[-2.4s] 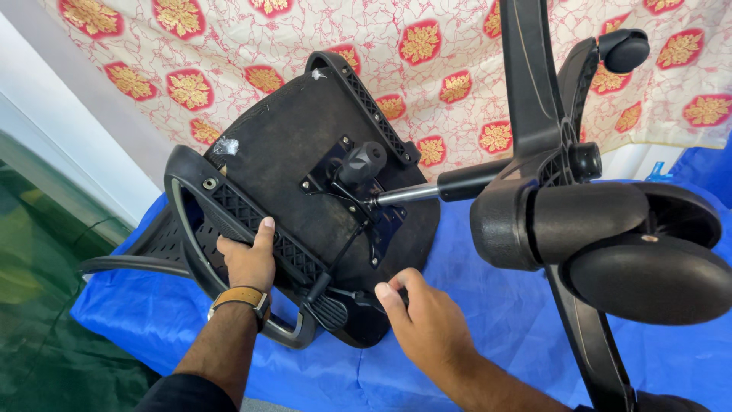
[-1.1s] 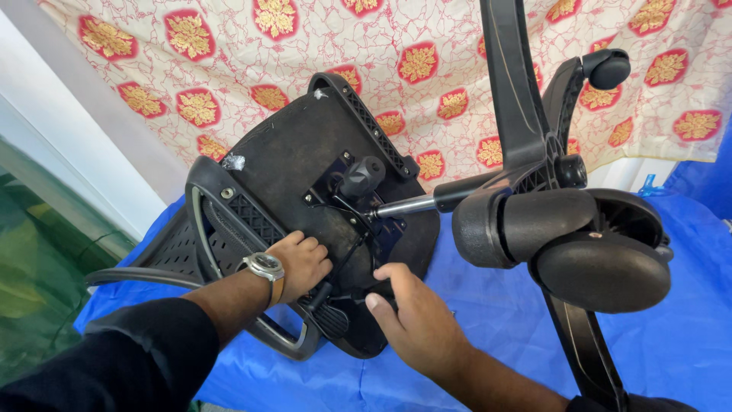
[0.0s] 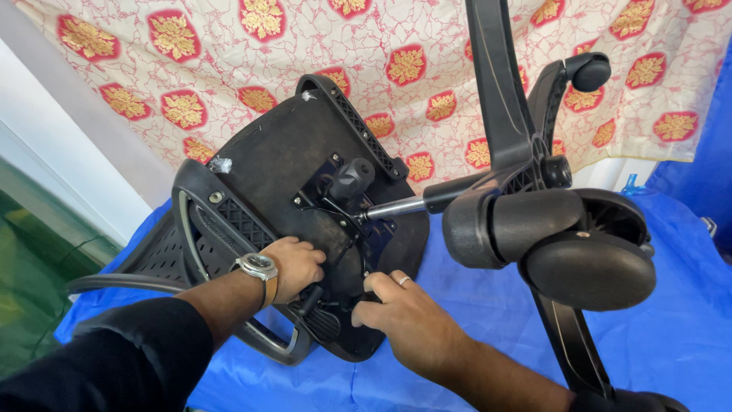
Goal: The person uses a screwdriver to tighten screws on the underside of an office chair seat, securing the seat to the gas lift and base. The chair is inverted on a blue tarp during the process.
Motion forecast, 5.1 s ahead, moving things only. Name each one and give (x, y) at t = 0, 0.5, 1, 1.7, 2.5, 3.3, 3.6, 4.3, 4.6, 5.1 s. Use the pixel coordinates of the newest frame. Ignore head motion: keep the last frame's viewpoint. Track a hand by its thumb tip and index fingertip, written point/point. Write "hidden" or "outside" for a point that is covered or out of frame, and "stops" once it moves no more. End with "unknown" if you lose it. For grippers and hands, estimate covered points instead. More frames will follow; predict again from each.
left hand: (298, 296)/(312, 283) (294, 296)/(307, 281) (288, 298)/(297, 286) (287, 305)/(297, 289) (287, 304)/(309, 285) (292, 297)/(308, 284) (294, 298)/(308, 284) (298, 294)/(311, 283) (290, 299)/(309, 284) (294, 299)/(316, 282)
right hand: (388, 320)/(358, 317) (370, 278)/(376, 295) (380, 291)/(387, 278) (373, 326)/(373, 306) (370, 311)/(375, 300) (381, 292)/(393, 306) (385, 316)/(364, 301) (383, 275)/(387, 293) (394, 320)/(367, 319) (389, 280)/(388, 303)

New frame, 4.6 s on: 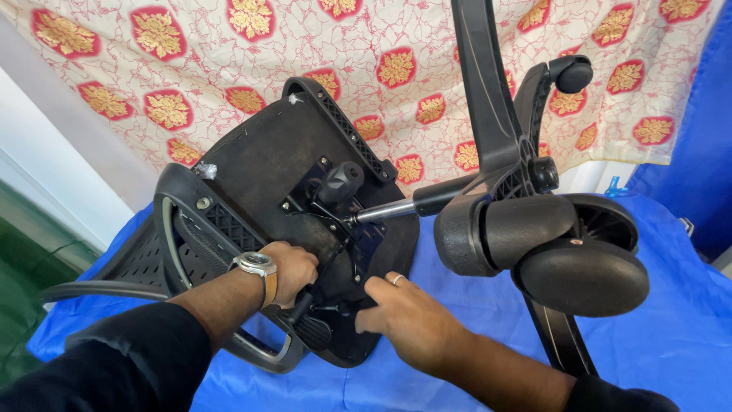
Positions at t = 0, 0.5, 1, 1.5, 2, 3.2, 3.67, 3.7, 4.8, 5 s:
black-handled screwdriver: (349, 308) (361, 308) (348, 309) (361, 310) (349, 312) (364, 304) (364, 305) (364, 305) (389, 301) (406, 308)
left hand: (281, 302)/(300, 287) (285, 303)/(308, 285) (283, 306)/(306, 287) (283, 299)/(294, 288) (283, 300)/(292, 289) (281, 311)/(290, 298) (295, 300)/(300, 294) (296, 300)/(299, 294) (298, 294)/(307, 282) (289, 285)/(297, 271)
right hand: (388, 323)/(361, 323) (383, 283)/(381, 307) (376, 322)/(356, 301) (377, 297)/(378, 317) (356, 330)/(355, 288) (393, 276)/(388, 294) (377, 313)/(381, 296) (377, 313)/(381, 298) (419, 305)/(415, 308) (433, 323)/(428, 321)

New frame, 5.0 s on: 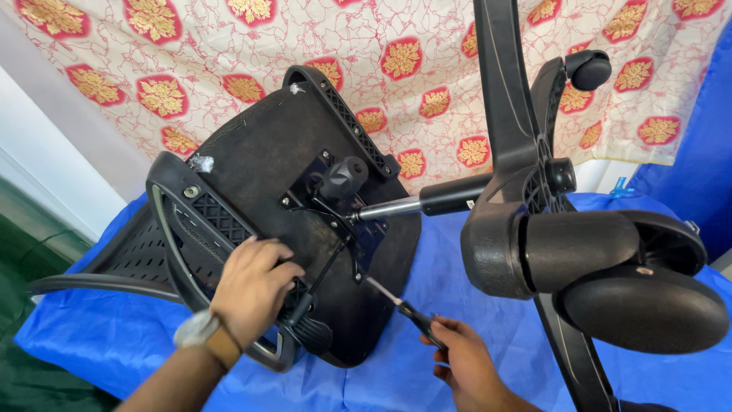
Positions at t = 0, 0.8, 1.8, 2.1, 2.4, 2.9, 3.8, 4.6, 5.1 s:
black-handled screwdriver: (409, 311) (432, 327) (423, 316) stops
black loop armrest: (210, 243) (210, 243) (195, 267) (196, 268) (208, 268) (209, 270) (221, 263) (225, 266) (230, 275)
left hand: (290, 284)/(299, 270) (297, 330)/(295, 314) (309, 326)/(296, 328) (316, 319)/(311, 322) (318, 324)/(315, 324) (324, 323)/(321, 321) (339, 328)/(334, 320) (342, 330)/(322, 321) (336, 327)/(325, 324)
right hand: (436, 326)/(430, 325) (425, 360)/(444, 355) (308, 324)/(310, 339) (310, 327)/(312, 339) (307, 322)/(324, 326) (313, 316)/(323, 319) (324, 282)/(330, 295) (336, 290)/(336, 310) (327, 325)/(325, 330)

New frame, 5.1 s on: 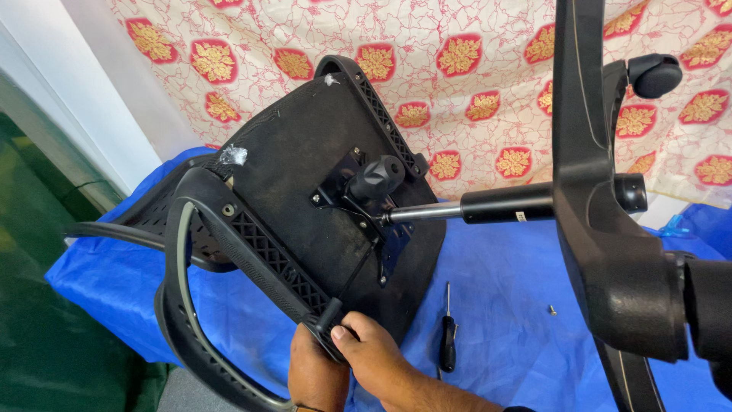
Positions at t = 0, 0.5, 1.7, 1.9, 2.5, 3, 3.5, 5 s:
black office chair: (377, 214) (378, 218) (373, 212) (373, 213) (360, 210) (334, 199) (317, 188) (344, 200)
black loop armrest: (249, 282) (256, 286) (262, 302) (267, 307) (264, 313) (254, 311) (241, 299) (330, 323)
left hand: (342, 328)/(331, 322) (344, 333)/(339, 317) (360, 331)/(343, 333) (362, 329)/(347, 331) (358, 325)/(349, 332) (328, 307)/(338, 306) (316, 302)/(327, 306) (343, 307)/(340, 314)
right hand: (334, 326)/(330, 330) (327, 316)/(326, 310) (392, 216)/(411, 225) (426, 183)/(441, 179) (397, 182)/(408, 168) (381, 168)/(384, 167) (346, 153)/(351, 153) (336, 341)/(348, 295)

